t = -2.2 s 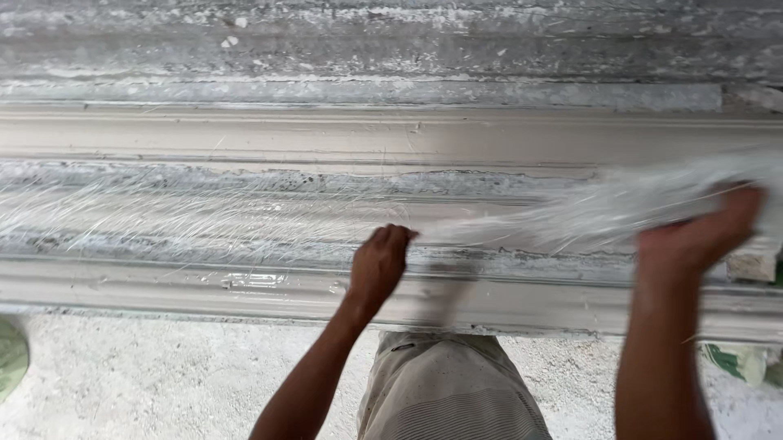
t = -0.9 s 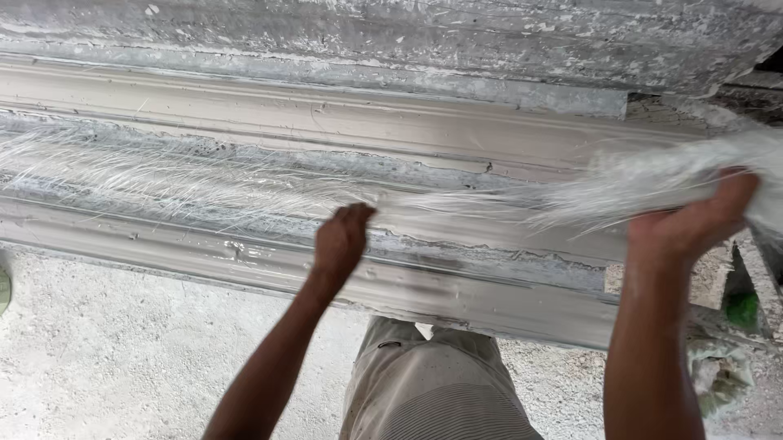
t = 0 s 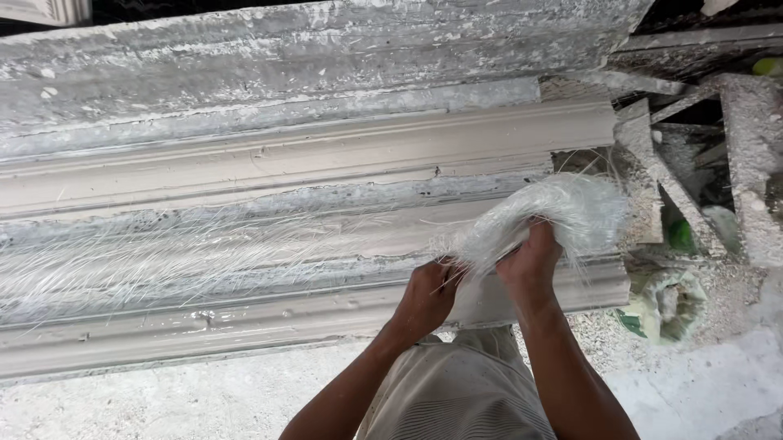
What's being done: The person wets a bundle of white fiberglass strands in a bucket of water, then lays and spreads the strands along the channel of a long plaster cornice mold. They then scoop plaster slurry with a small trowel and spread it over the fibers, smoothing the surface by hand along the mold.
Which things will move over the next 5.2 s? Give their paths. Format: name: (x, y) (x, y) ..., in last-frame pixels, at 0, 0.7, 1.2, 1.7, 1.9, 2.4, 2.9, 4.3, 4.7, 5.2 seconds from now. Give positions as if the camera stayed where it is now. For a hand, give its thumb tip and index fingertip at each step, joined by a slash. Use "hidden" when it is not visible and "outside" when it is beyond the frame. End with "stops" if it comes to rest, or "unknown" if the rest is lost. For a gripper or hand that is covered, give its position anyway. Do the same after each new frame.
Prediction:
bundle of white fiberglass strands: (532, 210) (619, 178) (614, 187) (770, 164) outside outside outside outside outside outside
left hand: (444, 264)/(443, 258) (470, 250)/(479, 247) (529, 245)/(525, 239) (555, 223)/(546, 229) (555, 223)/(546, 228) (465, 228)/(461, 231) (419, 232)/(409, 226) (524, 214)/(516, 219) (513, 210)/(509, 206) (524, 213)/(528, 185)
right hand: (539, 218)/(542, 214) (648, 172)/(630, 169) (632, 182)/(631, 192) outside outside outside outside outside outside outside

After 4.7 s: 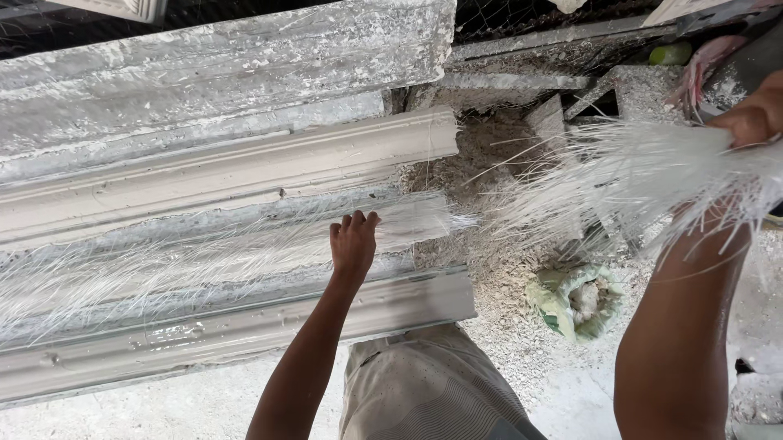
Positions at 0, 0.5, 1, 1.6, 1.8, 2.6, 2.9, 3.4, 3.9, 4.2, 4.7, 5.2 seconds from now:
bundle of white fiberglass strands: (697, 169) (696, 184) (713, 204) (690, 201) (630, 197) (486, 99) (427, 137) (247, 191) outside outside outside outside
left hand: (375, 222)/(373, 218) (390, 224)/(389, 196) (421, 218)/(422, 212) (418, 206)/(421, 197) (406, 196)/(409, 182) (225, 252)/(226, 254) (136, 257)/(139, 259) outside outside outside outside outside
right hand: outside/(771, 91) (767, 126)/(750, 106) outside/(775, 127) (756, 154)/(748, 130) (675, 137)/(658, 127) (518, 32)/(503, 36) (450, 60)/(430, 65) (235, 121)/(216, 127) outside outside outside outside

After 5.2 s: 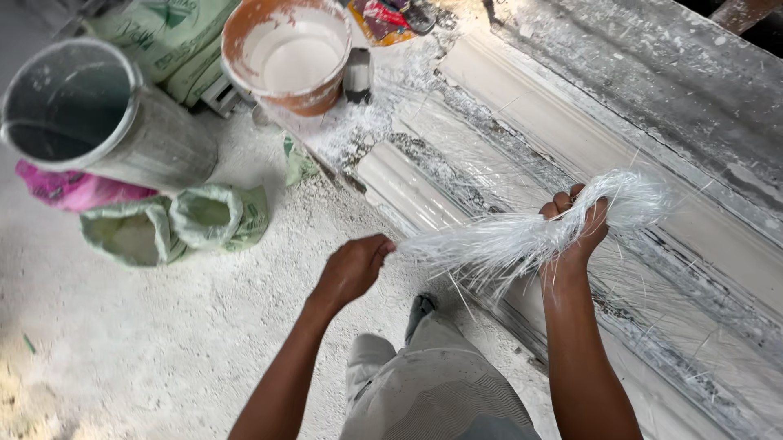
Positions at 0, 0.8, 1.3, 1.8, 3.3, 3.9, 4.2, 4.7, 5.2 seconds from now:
bundle of white fiberglass strands: (557, 230) (606, 350) (536, 277) (629, 386) (754, 419) (657, 336) (703, 353) outside (676, 365)
left hand: (392, 248)/(389, 255) (383, 150)/(392, 137) (384, 199)/(391, 209) (364, 169)/(369, 167) (501, 241)/(489, 232) (630, 261)/(632, 250) (525, 283)/(533, 282) (441, 233)/(436, 221) (510, 296)/(515, 300)
right hand: (603, 192)/(580, 197) (693, 369)/(648, 342) (608, 297)/(582, 265) (704, 432)/(682, 382) outside (677, 307)/(647, 285) (736, 326)/(712, 297) outside (723, 341)/(679, 308)

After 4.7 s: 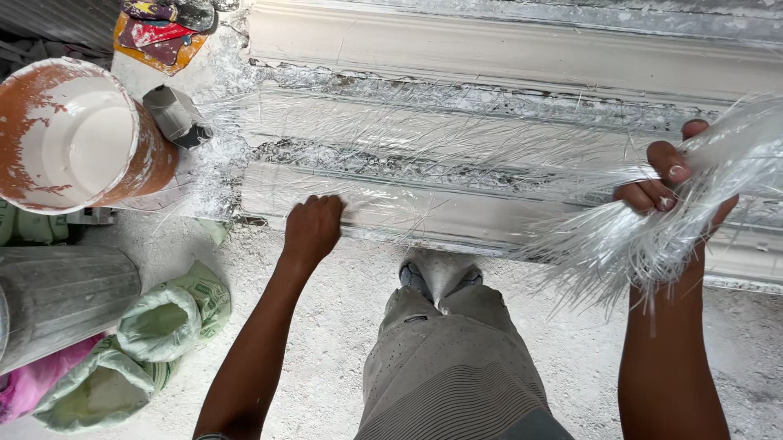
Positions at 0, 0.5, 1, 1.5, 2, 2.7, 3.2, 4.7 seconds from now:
bundle of white fiberglass strands: (691, 202) (571, 203) (730, 245) (584, 222) outside outside outside outside
left hand: (344, 208)/(334, 200) (421, 231)/(430, 229) (360, 211)/(354, 214) (432, 235)/(415, 195) (438, 239)/(429, 213) (425, 219)/(419, 210) (572, 251)/(570, 246) (589, 250)/(581, 240)
right hand: (728, 161)/(686, 143) (594, 159)/(548, 154) outside/(763, 176) (627, 198)/(597, 179) outside outside outside/(779, 172) outside

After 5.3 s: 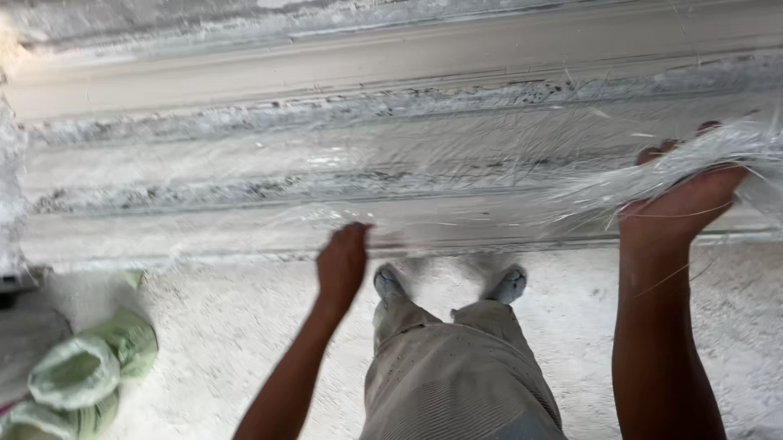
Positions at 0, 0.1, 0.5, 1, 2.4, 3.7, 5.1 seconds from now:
bundle of white fiberglass strands: (685, 165) (693, 168) (691, 153) (639, 194) outside outside outside
left hand: (360, 237)/(359, 233) (360, 235)/(344, 224) (458, 251)/(461, 249) (542, 250)/(536, 242) (720, 252)/(709, 255) (741, 227)/(724, 230) outside/(778, 223)
right hand: (743, 155)/(705, 133) (748, 154)/(710, 130) (730, 143)/(696, 130) (684, 167)/(659, 158) outside outside outside

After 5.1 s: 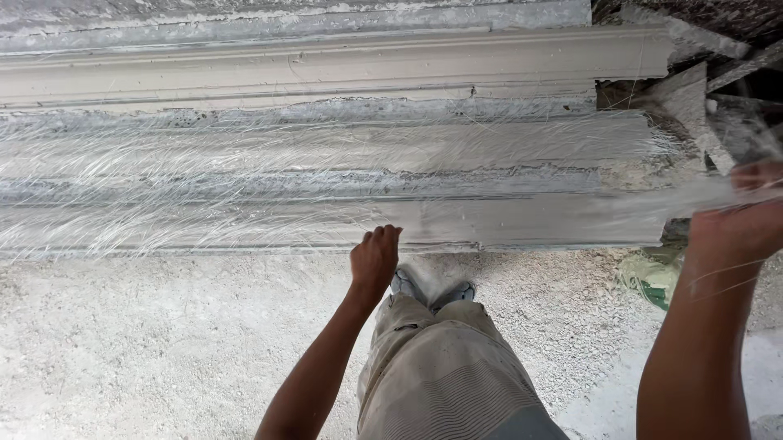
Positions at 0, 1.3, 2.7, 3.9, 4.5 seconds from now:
bundle of white fiberglass strands: (728, 193) outside outside outside outside
left hand: (400, 232)/(392, 237) (422, 224)/(413, 229) (504, 227)/(495, 227) (628, 224)/(623, 200) (632, 221)/(623, 222)
right hand: outside/(771, 155) outside outside outside outside

